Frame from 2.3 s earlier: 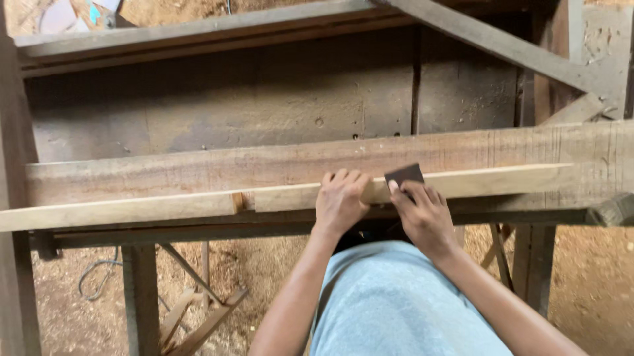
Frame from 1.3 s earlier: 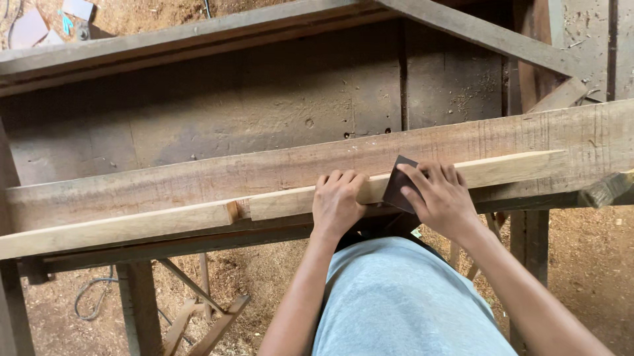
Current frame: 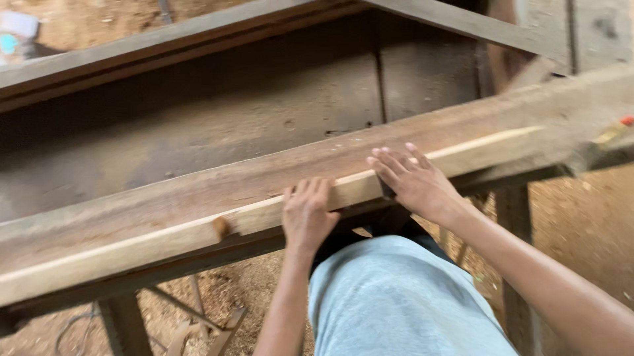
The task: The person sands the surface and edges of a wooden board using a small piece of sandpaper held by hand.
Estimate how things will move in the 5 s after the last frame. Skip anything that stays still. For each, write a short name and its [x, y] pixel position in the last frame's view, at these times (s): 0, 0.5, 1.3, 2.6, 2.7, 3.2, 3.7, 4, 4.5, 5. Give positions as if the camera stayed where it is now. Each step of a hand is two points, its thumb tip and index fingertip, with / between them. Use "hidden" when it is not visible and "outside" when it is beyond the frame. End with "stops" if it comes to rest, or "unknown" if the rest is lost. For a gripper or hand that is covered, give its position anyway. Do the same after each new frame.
long pale notched wooden board: [233, 223] [243, 222] [252, 213] [258, 225] [257, 225] [259, 224] [261, 225] [264, 226] [265, 228] [273, 225]
dark piece of sandpaper: [388, 183] [508, 151] [527, 131] hidden hidden hidden hidden hidden [434, 178] hidden
left hand: [335, 211]/[330, 182] [424, 205]/[401, 153] [483, 178]/[463, 154] [367, 216]/[339, 181] [335, 208]/[319, 184] [315, 200]/[310, 201] [313, 203]/[312, 204] [345, 205]/[336, 194] [420, 183]/[409, 177] [451, 172]/[439, 173]
right hand: [400, 184]/[372, 156] [519, 156]/[485, 121] [513, 144]/[505, 116] [404, 193]/[394, 160] [358, 199]/[350, 167] [339, 199]/[330, 169] [404, 179]/[402, 149] [400, 180]/[400, 148] [435, 182]/[431, 153] [510, 162]/[503, 130]

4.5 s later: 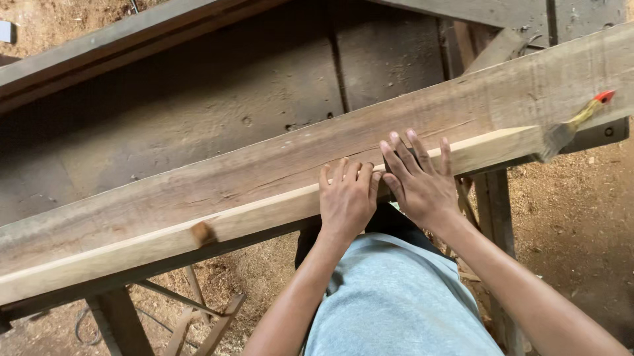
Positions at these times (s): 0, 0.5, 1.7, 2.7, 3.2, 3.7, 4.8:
dark piece of sandpaper: [394, 168] hidden [454, 159] hidden hidden [273, 214] hidden
left hand: [378, 175]/[369, 168] [408, 162]/[399, 162] [438, 152]/[426, 152] [299, 198]/[296, 185] [234, 218]/[232, 202] [208, 229]/[203, 219] [156, 266]/[140, 240]
right hand: [394, 172]/[391, 141] [470, 148]/[463, 113] [463, 145]/[452, 114] [326, 190]/[315, 160] [265, 205]/[259, 175] [255, 207]/[248, 182] [184, 219]/[198, 199]

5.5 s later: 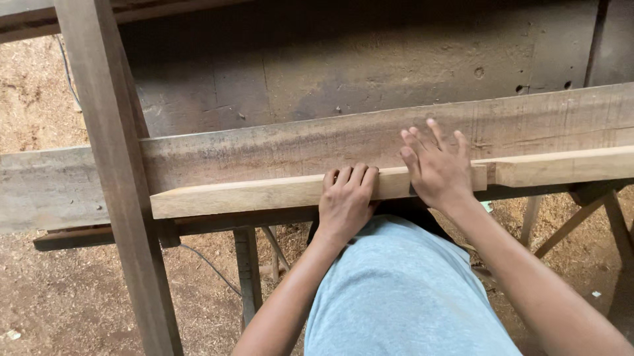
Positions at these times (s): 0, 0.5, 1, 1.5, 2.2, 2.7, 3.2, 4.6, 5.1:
long pale notched wooden board: [495, 174] [495, 174] [499, 171] [544, 158] [549, 162] [546, 163] [558, 161] [541, 165] [546, 170]
dark piece of sandpaper: hidden hidden hidden hidden [497, 159] [505, 165] [472, 165] [433, 162] [398, 164]
left hand: [372, 201]/[372, 173] [372, 204]/[377, 167] [408, 196]/[388, 164] [447, 176]/[438, 151] [418, 197]/[419, 157] [418, 185]/[430, 153] [438, 196]/[469, 159] [447, 192]/[446, 184] [418, 195]/[418, 187]
right hand: [402, 161]/[403, 139] [400, 171]/[399, 141] [418, 165]/[411, 141] [465, 153]/[458, 125] [467, 171]/[492, 137] [467, 206]/[502, 152] [445, 205]/[463, 160] [468, 191]/[445, 173] [439, 184]/[408, 169]

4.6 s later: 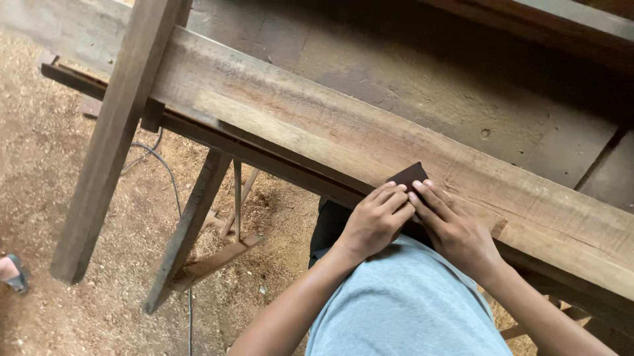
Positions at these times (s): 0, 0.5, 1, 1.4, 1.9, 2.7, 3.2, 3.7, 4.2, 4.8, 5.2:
long pale notched wooden board: [495, 227] [496, 230] [483, 224] [400, 186] [330, 161] [355, 165] [380, 176] [428, 187] [425, 186] [360, 159] [403, 175]
dark piece of sandpaper: [408, 181] [379, 168] [345, 155] [265, 123] [243, 115] [267, 128] [277, 136] [291, 138] [276, 130] [235, 116] [230, 127]
left hand: [406, 213]/[409, 205] [379, 200]/[383, 193] [352, 183]/[354, 178] [265, 149]/[266, 144] [233, 133]/[235, 130] [261, 157]/[262, 153] [269, 162]/[272, 157] [283, 161]/[287, 154] [275, 156]/[278, 147] [231, 142]/[231, 133] [219, 133]/[223, 129]
right hand: [425, 223]/[413, 195] [405, 208]/[385, 179] [373, 187]/[358, 170] [309, 155]/[286, 138] [284, 154]/[262, 134] [287, 159]/[266, 138] [297, 174]/[283, 152] [316, 177]/[297, 156] [304, 167]/[287, 147] [255, 153]/[237, 129] [228, 151]/[224, 97]

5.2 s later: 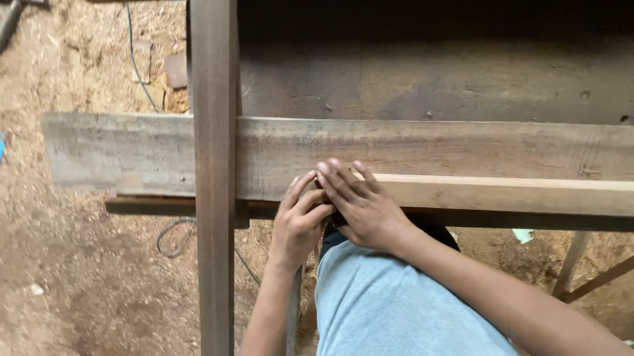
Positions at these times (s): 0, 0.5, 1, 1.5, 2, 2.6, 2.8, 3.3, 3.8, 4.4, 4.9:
long pale notched wooden board: [589, 198] [598, 201] [608, 202] [605, 201] [615, 202] [619, 201] [629, 202] outside outside outside outside
dark piece of sandpaper: [332, 198] [330, 192] [351, 189] [361, 191] [364, 187] [382, 186] [408, 186] [416, 190] [432, 179] hidden hidden
left hand: [325, 209]/[330, 204] [316, 180]/[320, 169] [331, 166]/[334, 159] [347, 176]/[342, 170] [356, 171]/[350, 168] [357, 171]/[350, 176] [366, 174]/[359, 171] [385, 173]/[378, 173] [386, 174]/[377, 173] [383, 174]/[374, 174] [447, 211]/[473, 167]
right hand: [335, 221]/[319, 173] [325, 218]/[323, 159] [342, 216]/[347, 157] [348, 218]/[354, 154] [358, 210]/[359, 149] [388, 212]/[385, 163] [395, 213]/[401, 165] [394, 212]/[416, 155] [398, 197]/[408, 162] [450, 196]/[459, 163] [524, 185]/[541, 150]

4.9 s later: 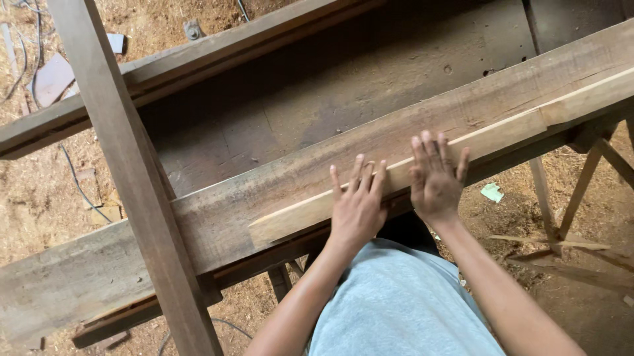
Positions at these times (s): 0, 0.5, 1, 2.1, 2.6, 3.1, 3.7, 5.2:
long pale notched wooden board: [550, 116] [540, 118] [512, 125] [532, 122] [515, 129] [499, 135] [506, 136] [517, 130]
dark piece of sandpaper: hidden [523, 118] [505, 117] [534, 134] [503, 157] [488, 154] [535, 173] [499, 139]
left hand: [382, 206]/[380, 162] [429, 183]/[433, 137] [425, 176]/[413, 144] [449, 181]/[424, 148] [471, 159]/[484, 118] [462, 162]/[470, 136] [467, 162]/[479, 133] [500, 169]/[501, 112]
right hand: [415, 160]/[416, 127] [494, 120]/[491, 91] [469, 144]/[479, 101] [534, 142]/[524, 119] [501, 158]/[490, 150] [492, 167]/[475, 145] [540, 182]/[526, 175] [492, 165]/[490, 136]

